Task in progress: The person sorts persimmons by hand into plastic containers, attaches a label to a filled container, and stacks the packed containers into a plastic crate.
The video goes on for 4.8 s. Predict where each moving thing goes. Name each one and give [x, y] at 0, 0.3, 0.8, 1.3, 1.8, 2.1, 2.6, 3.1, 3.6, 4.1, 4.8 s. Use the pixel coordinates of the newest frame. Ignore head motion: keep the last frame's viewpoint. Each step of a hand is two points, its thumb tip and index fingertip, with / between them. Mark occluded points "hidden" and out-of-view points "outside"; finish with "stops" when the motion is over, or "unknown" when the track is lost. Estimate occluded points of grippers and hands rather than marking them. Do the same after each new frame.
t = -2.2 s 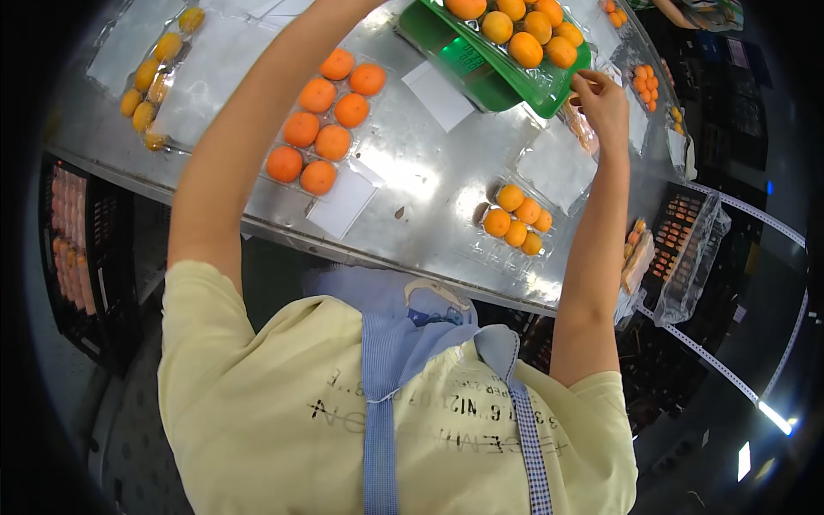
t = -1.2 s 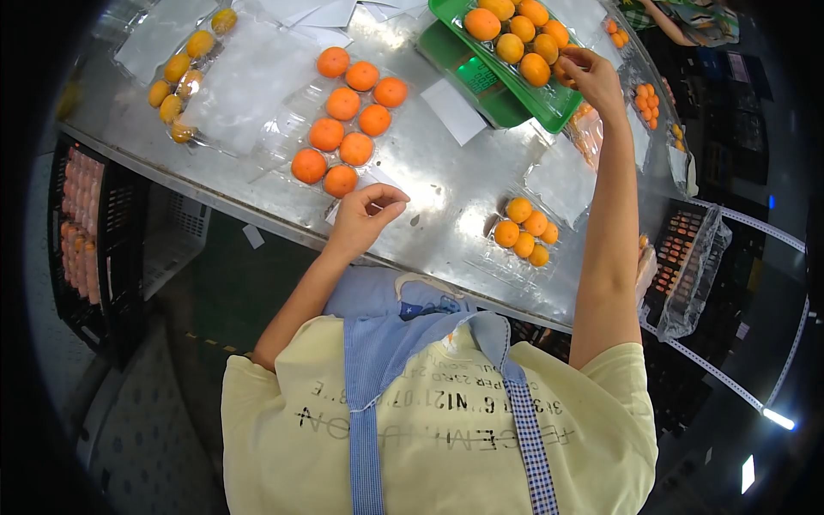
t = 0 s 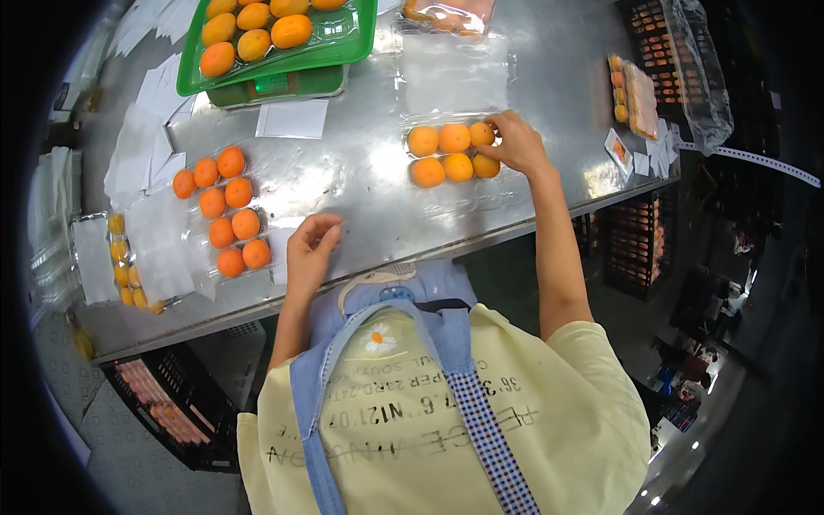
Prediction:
yellow-orange persimmon: [482, 134] [486, 137] [470, 111] [334, 16] stops
yellow persimmon with green calyx: [221, 6] [221, 6] [221, 6] [221, 6] [221, 6] [221, 6] [221, 6] [221, 6] [218, 4] outside [440, 227]
yellow persimmon with green calyx: [219, 30] [219, 30] [219, 30] [219, 30] [219, 30] [219, 30] [219, 30] [219, 30] [219, 30] [224, 27] [418, 204]
left hand: [338, 229]/[339, 221] [336, 225]/[337, 217] [335, 219]/[337, 212] [335, 222]/[337, 215] [332, 223]/[333, 217] [332, 225]/[334, 220] [335, 229]/[334, 222] [336, 218]/[336, 209] [190, 61]/[176, 54] [225, 25]/[203, 27] [431, 222]/[433, 177]
right hand: [483, 144]/[490, 123] [487, 149]/[496, 124] [463, 129]/[475, 92] [329, 29]/outside [338, 28]/outside [371, 119]/[369, 102] [405, 151]/[414, 138] [325, 69]/[327, 50] [204, 11]/outside outside [429, 201]/[407, 206]

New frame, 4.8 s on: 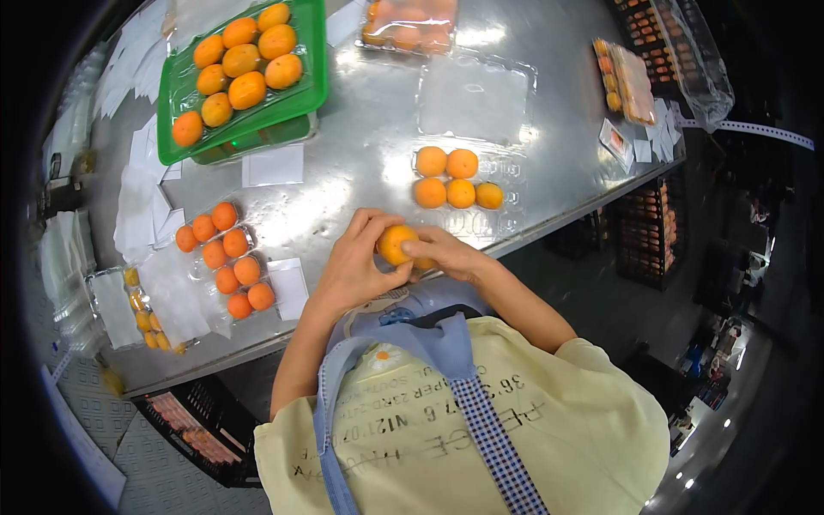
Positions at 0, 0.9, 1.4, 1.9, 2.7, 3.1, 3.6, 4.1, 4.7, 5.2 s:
yellow persimmon with green calyx: [422, 260] [528, 165] [587, 142] stops
yellow persimmon with green calyx: [397, 243] [512, 156] [569, 140] stops
yellow-orange persimmon: [461, 193] [461, 193] [463, 193] [469, 195] [460, 215] [504, 214] [634, 108] hidden hidden hidden
small clear clamshell container of persimmons: [470, 161] [470, 161] [470, 161] [470, 161] [470, 161] [470, 161] [465, 155] [527, 168] [552, 146] [548, 124]
large clear clamshell container of persimmons: [409, 23] [409, 23] [409, 23] [409, 23] [409, 23] [409, 23] [409, 23] [409, 23] [408, 14] [427, 135]
left hand: [405, 264]/[401, 221] [427, 231]/[421, 222] [442, 217]/[431, 191] [429, 225]/[419, 203] [485, 240]/[469, 205] [460, 230]/[445, 201] [425, 204]/[407, 161] [503, 203]/[475, 168] [519, 195]/[506, 192] [421, 218]/[426, 215]
right hand: [403, 243]/[387, 245] [507, 171]/[514, 146] [477, 206]/[482, 176] [478, 211]/[480, 183] [490, 235]/[485, 199] [520, 202]/[498, 212] [664, 100]/[637, 95] [559, 7]/[548, 10] [432, 31]/[432, 35] [480, 143]/[469, 123]

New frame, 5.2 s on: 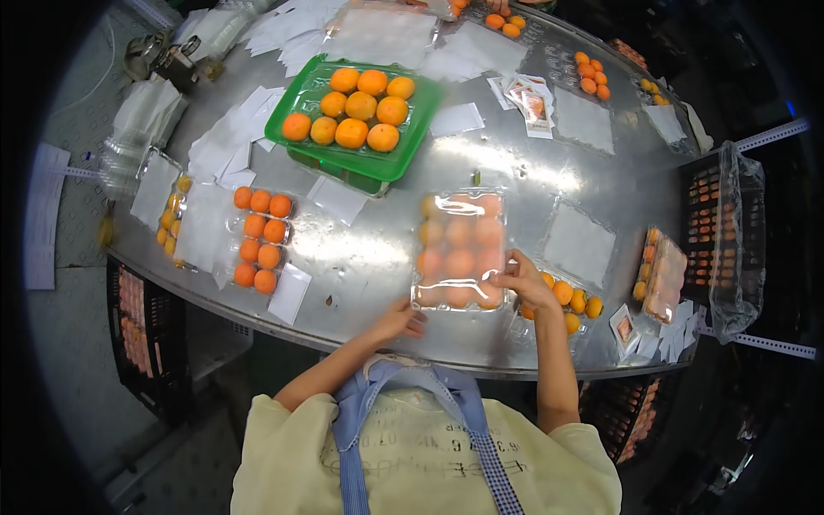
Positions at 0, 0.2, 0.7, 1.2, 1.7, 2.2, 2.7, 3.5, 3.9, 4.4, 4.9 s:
large clear clamshell container of persimmons: [460, 250] [430, 268] [421, 266] [420, 264] [396, 272] [390, 266] [426, 270] [444, 275] [419, 265] stops
yellow-orange persimmon: [323, 130] [323, 130] [323, 130] [323, 130] [323, 130] [323, 130] [323, 130] [323, 130] [324, 129] [334, 131] [295, 128]
left hand: [420, 311]/[426, 310] [389, 327]/[396, 323] [354, 283]/[357, 277] [368, 278]/[366, 272] [362, 278]/[356, 268] [418, 311]/[421, 288] [430, 283]/[434, 283] [520, 222]/[509, 227] [319, 136]/[308, 112] [320, 139]/[316, 113] [260, 126]/[269, 101]
right hand: [495, 278]/[497, 258] [473, 282]/[468, 254] [361, 292]/[341, 274] [351, 289]/[348, 271] [423, 236]/[405, 219] [403, 235]/[395, 221] [433, 333]/[435, 340] [451, 348]/[455, 349] [455, 296]/[462, 286] [417, 292]/[422, 286] [420, 276]/[423, 267]

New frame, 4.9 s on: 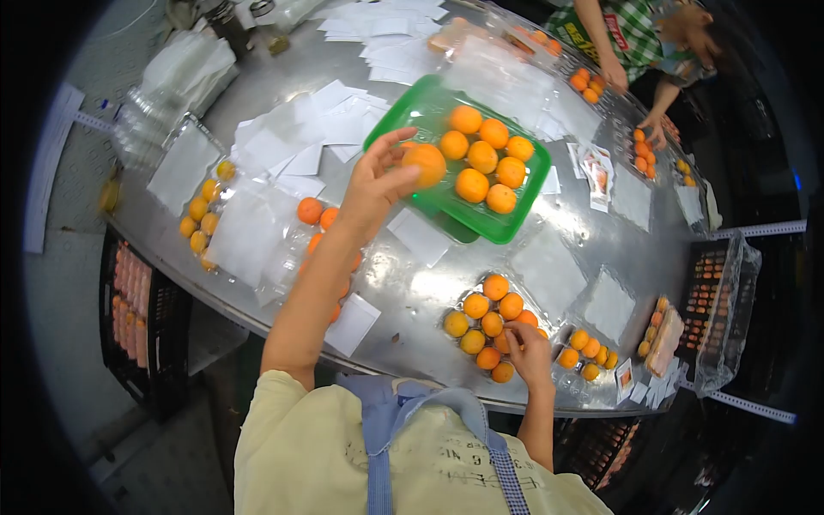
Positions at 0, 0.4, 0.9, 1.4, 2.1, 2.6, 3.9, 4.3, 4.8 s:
yellow-orange persimmon: [422, 165] [306, 228] [202, 271] [192, 246] [221, 205] [229, 202] hidden hidden hidden
orange persimmon: [411, 157] [411, 157] [411, 157] [411, 157] [411, 157] [411, 157] [411, 157] [414, 158] [400, 143]
left hand: [413, 164]/[413, 130] [256, 220]/[300, 207] [168, 274]/[186, 262] [172, 241]/[182, 237] [212, 212]/[201, 196] [222, 210]/[209, 194] [228, 212]/[219, 198] [397, 181]/[412, 147] [415, 170]/[415, 126]
right hand: [509, 334]/[511, 326] [456, 336]/[456, 330] [382, 340]/[381, 332] [240, 261]/[230, 232] [221, 243]/[198, 231] [221, 243]/[199, 231] [387, 307]/[385, 289] [478, 372]/[479, 365] [487, 364]/[487, 359]

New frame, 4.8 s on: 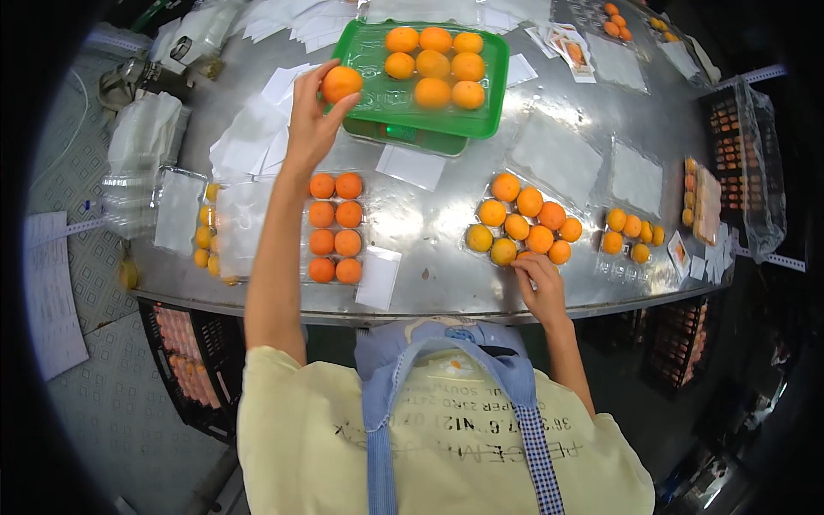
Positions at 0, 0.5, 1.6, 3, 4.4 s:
orange persimmon: [341, 85] [379, 196] [441, 268] [462, 275] [435, 277]
left hand: [357, 98]/[340, 61] [351, 188]/[376, 167] [456, 271]/[451, 259] [500, 280]/[493, 237] [446, 252]/[446, 249]
right hand: [522, 269]/[520, 264] [499, 253]/[493, 247] [527, 278]/[537, 256] [525, 260]/[518, 240] [552, 291]/[570, 268]

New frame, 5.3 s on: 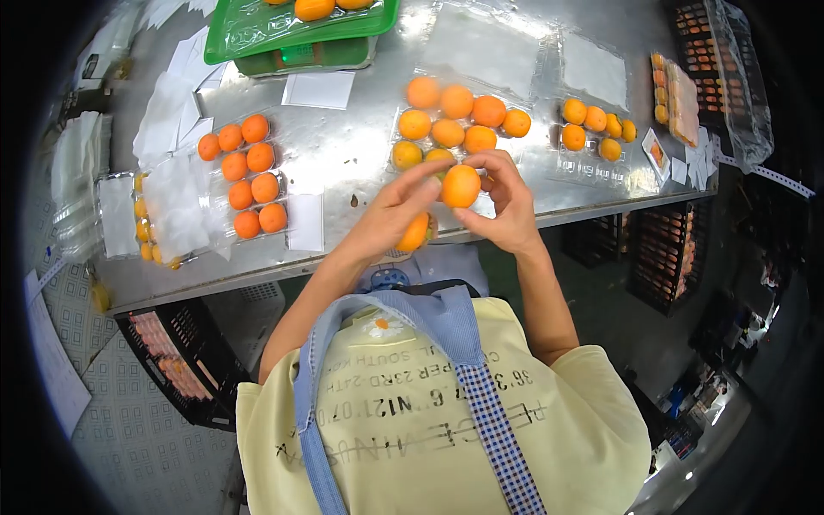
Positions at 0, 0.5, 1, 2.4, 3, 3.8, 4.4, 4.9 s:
orange persimmon: [412, 232] [410, 234] [395, 230] [293, 148] [281, 146] [286, 135] [341, 177] [347, 196]
orange persimmon: [460, 185] [440, 190] [409, 180] [236, 33] [237, 33] [389, 43] hidden hidden
left hand: [437, 187]/[448, 165] [412, 176]/[442, 175] [379, 162]/[427, 183] [280, 148]/[297, 130] [271, 147]/[285, 125] [266, 118]/[285, 93] [334, 153]/[350, 146] [352, 169]/[366, 160]
right hand: [457, 209]/[468, 161] [449, 171]/[438, 161] [444, 173]/[429, 163] [227, 47]/[227, 18] [232, 48]/[227, 18] [375, 51]/[381, 18] [538, 79]/[538, 64] [461, 135]/[466, 112]

